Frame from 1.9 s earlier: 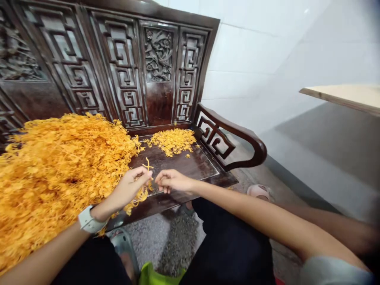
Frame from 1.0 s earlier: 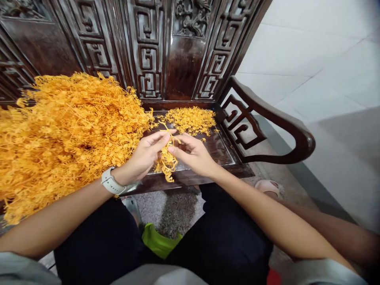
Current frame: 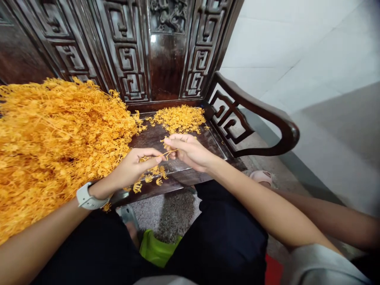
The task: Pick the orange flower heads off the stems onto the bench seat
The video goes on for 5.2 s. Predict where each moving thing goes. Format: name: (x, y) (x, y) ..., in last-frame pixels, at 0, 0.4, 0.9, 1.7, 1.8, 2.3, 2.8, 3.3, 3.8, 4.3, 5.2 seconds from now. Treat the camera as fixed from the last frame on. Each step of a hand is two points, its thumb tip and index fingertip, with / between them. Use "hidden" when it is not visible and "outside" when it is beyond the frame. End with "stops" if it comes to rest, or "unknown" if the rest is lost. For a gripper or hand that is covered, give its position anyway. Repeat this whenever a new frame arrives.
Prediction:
orange flower sprig: (156, 166) (155, 165) (146, 164) (151, 165) (149, 164) (151, 157) (148, 158) (124, 161) (137, 159) (146, 159) (147, 175)
orange flower head: hidden (170, 136) (177, 143) hidden hidden hidden hidden hidden hidden hidden hidden
orange flower head: hidden hidden hidden hidden hidden hidden (155, 150) (179, 161) (188, 95) hidden hidden
left hand: (164, 158)/(164, 165) (161, 159)/(142, 171) (154, 150)/(150, 162) (159, 153)/(157, 162) (159, 153)/(157, 160) (155, 145)/(151, 146) (154, 147)/(148, 147) (134, 142)/(128, 142) (151, 146)/(144, 147) (155, 148)/(146, 147) (158, 151)/(153, 155)
right hand: (164, 142)/(171, 148) (171, 129)/(176, 136) (176, 147)/(177, 145) (179, 135)/(178, 134) (176, 144)/(175, 143) (153, 162)/(156, 153) (155, 155)/(163, 153) (181, 165)/(183, 162) (181, 133)/(181, 131) (151, 158)/(159, 163) (160, 160)/(171, 165)

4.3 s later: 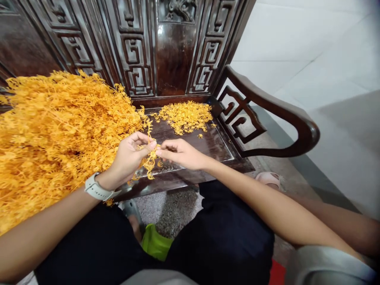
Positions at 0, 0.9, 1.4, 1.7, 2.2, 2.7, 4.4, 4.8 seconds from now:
orange flower sprig: (150, 155) (151, 171) (143, 153) (147, 156) (149, 155) (148, 156) (154, 155) (157, 167)
left hand: (159, 144)/(150, 143) (163, 147)/(157, 151) (153, 142)/(148, 144) (154, 142)/(155, 138) (154, 140)/(152, 135) (157, 146)/(153, 139) (158, 137)/(154, 134) (169, 143)/(169, 149)
right hand: (156, 154)/(163, 159) (165, 157)/(176, 162) (190, 134)/(189, 133) (182, 135)/(177, 134) (152, 166)/(150, 144) (155, 150)/(158, 154) (149, 170)/(156, 161) (165, 143)/(169, 148)

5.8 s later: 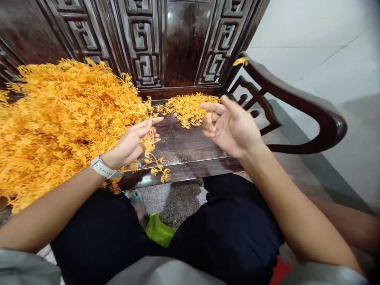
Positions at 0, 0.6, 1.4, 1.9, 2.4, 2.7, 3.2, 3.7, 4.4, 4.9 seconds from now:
orange flower sprig: (150, 150) (155, 148) (159, 151) (138, 138) (154, 139) (168, 144) (154, 164) (147, 139) (150, 157) (140, 135)
orange flower head: hidden hidden hidden (197, 195) (189, 90) hidden hidden hidden hidden hidden
left hand: (153, 123)/(162, 119) (155, 117)/(164, 114) (174, 137)/(168, 150) (136, 109)/(135, 119) (157, 120)/(157, 127) (171, 129)/(171, 132) (164, 144)/(158, 142) (146, 121)/(147, 124) (164, 133)/(159, 134) (135, 112)/(136, 114)
right hand: (218, 90)/(204, 106) (165, 145)/(169, 146) (168, 142)/(169, 135) (200, 218)/(191, 203) (194, 119)/(193, 119) (172, 142)/(173, 140) (165, 170)/(171, 182) (208, 99)/(193, 106) (169, 162)/(171, 170) (204, 97)/(191, 104)

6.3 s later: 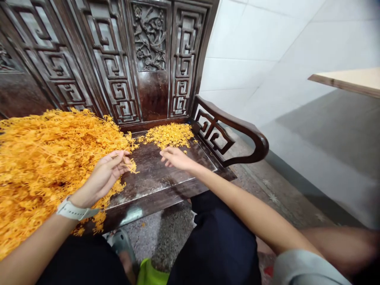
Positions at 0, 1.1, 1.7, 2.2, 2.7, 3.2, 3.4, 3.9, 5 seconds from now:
orange flower sprig: (129, 165) (132, 160) (150, 172) (150, 155) (157, 153) (146, 150) (144, 159) (128, 167) (125, 180)
left hand: (126, 154)/(128, 153) (139, 158)/(131, 156) (159, 168)/(161, 169) (170, 185)/(169, 173) (153, 159)/(150, 158) (129, 150)/(125, 151) (127, 149)/(128, 148) (131, 153)/(130, 141) (132, 155)/(127, 153)
right hand: (160, 148)/(162, 151) (164, 275)/(187, 252) (163, 146)/(162, 159) (154, 158)/(157, 160) (158, 155)/(160, 158) (157, 164)/(150, 151) (155, 171)/(140, 167) (142, 190)/(133, 186) (170, 135)/(165, 137)

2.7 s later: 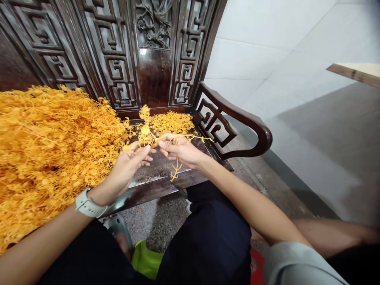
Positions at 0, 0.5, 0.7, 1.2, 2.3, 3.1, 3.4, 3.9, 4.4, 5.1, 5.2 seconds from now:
orange flower sprig: (157, 141) (144, 137) (142, 147) (125, 154) (121, 168) (136, 166) (139, 161) (135, 171) (144, 171) (132, 172) (126, 151)
orange flower head: hidden hidden hidden hidden hidden (152, 145) (164, 166) (149, 100) hidden hidden hidden
left hand: (152, 147)/(148, 146) (126, 136)/(121, 137) (124, 134)/(125, 133) (128, 139)/(126, 126) (129, 142)/(123, 140) (149, 156)/(149, 159) (149, 163)/(149, 165) (143, 151)/(143, 148) (132, 141)/(145, 136) (122, 154)/(114, 142) (109, 144)/(101, 131)
right hand: (157, 143)/(159, 146) (156, 152)/(149, 138) (153, 160)/(137, 155) (139, 179)/(129, 174) (172, 122)/(166, 124) (153, 141)/(158, 143) (165, 168)/(167, 168) (153, 147)/(150, 152) (142, 168)/(139, 161) (135, 273)/(143, 284) outside

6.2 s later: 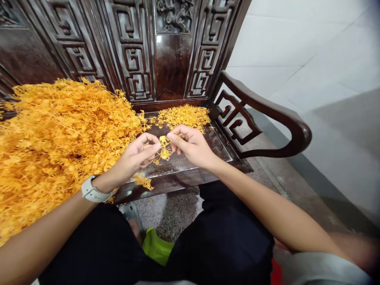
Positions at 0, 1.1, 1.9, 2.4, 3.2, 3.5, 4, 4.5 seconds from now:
orange flower sprig: (154, 158) (148, 164) (152, 162) (143, 171) (150, 163) (151, 165) (147, 169) (123, 151)
orange flower head: hidden hidden hidden hidden hidden hidden (151, 153) (157, 178)
left hand: (161, 145)/(159, 146) (156, 143)/(154, 154) (158, 146)/(152, 159) (154, 152)/(151, 163) (150, 144)/(142, 145) (156, 146)/(154, 145) (147, 146)/(141, 144) (108, 121)/(106, 124)
right hand: (164, 137)/(170, 144) (164, 144)/(162, 142) (156, 130)/(160, 136) (187, 184)/(186, 181) (156, 162)/(156, 157) (152, 158)/(154, 159) (154, 160)/(160, 167) (159, 189)/(167, 192)

